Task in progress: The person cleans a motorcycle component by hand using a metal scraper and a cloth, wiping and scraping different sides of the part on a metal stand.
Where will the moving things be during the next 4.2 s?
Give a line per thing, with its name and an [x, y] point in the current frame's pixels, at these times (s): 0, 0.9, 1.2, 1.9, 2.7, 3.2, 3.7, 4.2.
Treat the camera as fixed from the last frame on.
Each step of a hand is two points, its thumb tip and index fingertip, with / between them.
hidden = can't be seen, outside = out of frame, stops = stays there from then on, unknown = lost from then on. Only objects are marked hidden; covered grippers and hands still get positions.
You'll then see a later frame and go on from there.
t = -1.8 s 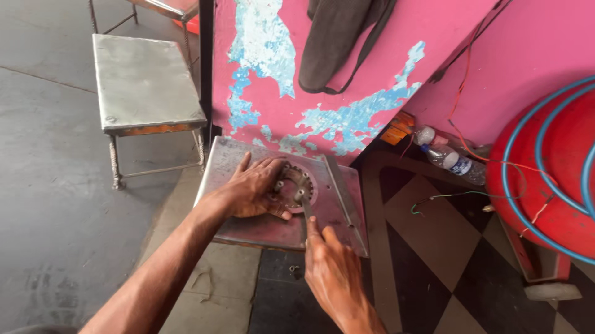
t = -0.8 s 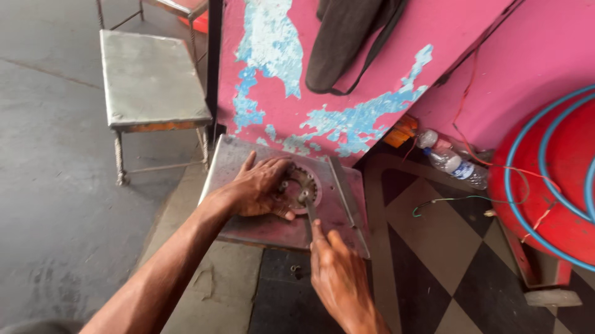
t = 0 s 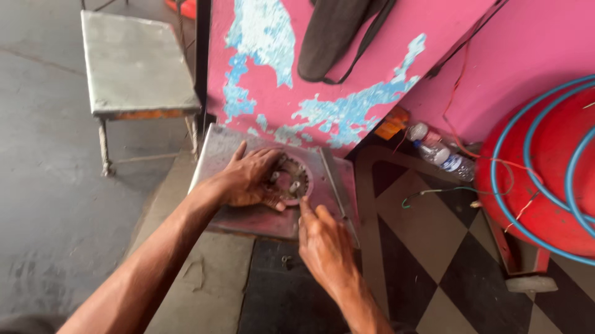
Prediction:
round toothed metal clutch hub: [287, 179] [290, 183] [292, 184] [291, 184] [293, 189] stops
flat metal scraper: [303, 198] [307, 210] [308, 212] [343, 212] [332, 216] [312, 220] [302, 212] [302, 209]
left hand: [284, 216]/[284, 153] [281, 219]/[284, 156] [283, 218]/[282, 154] [287, 216]/[286, 150] [286, 231]/[293, 157] [286, 230]/[285, 153] stops
right hand: [307, 223]/[310, 201] [309, 238]/[308, 214] [307, 238]/[307, 215] [336, 219]/[342, 196] [333, 230]/[338, 203] [313, 245]/[315, 218] [300, 239]/[304, 212] [302, 231]/[305, 206]

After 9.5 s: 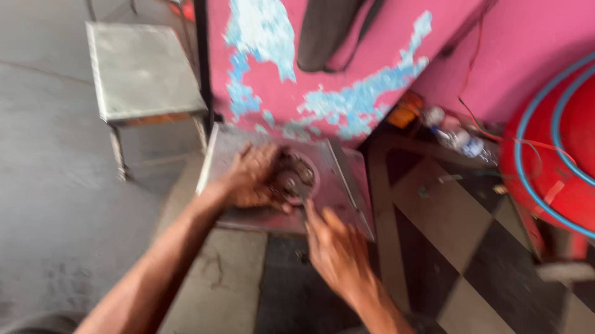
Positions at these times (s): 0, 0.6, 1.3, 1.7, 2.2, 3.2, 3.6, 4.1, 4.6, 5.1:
flat metal scraper: [306, 199] [302, 203] [302, 202] [295, 195] [298, 202] [293, 199] [290, 205] [291, 199] [292, 205] [294, 199]
right hand: [308, 231]/[306, 207] [305, 230]/[305, 204] [301, 231]/[301, 206] [302, 223]/[300, 199] [301, 229]/[299, 206] [295, 224]/[296, 201] [289, 234]/[290, 203] [294, 229]/[296, 199] [294, 239]/[296, 206] [297, 232]/[304, 197]

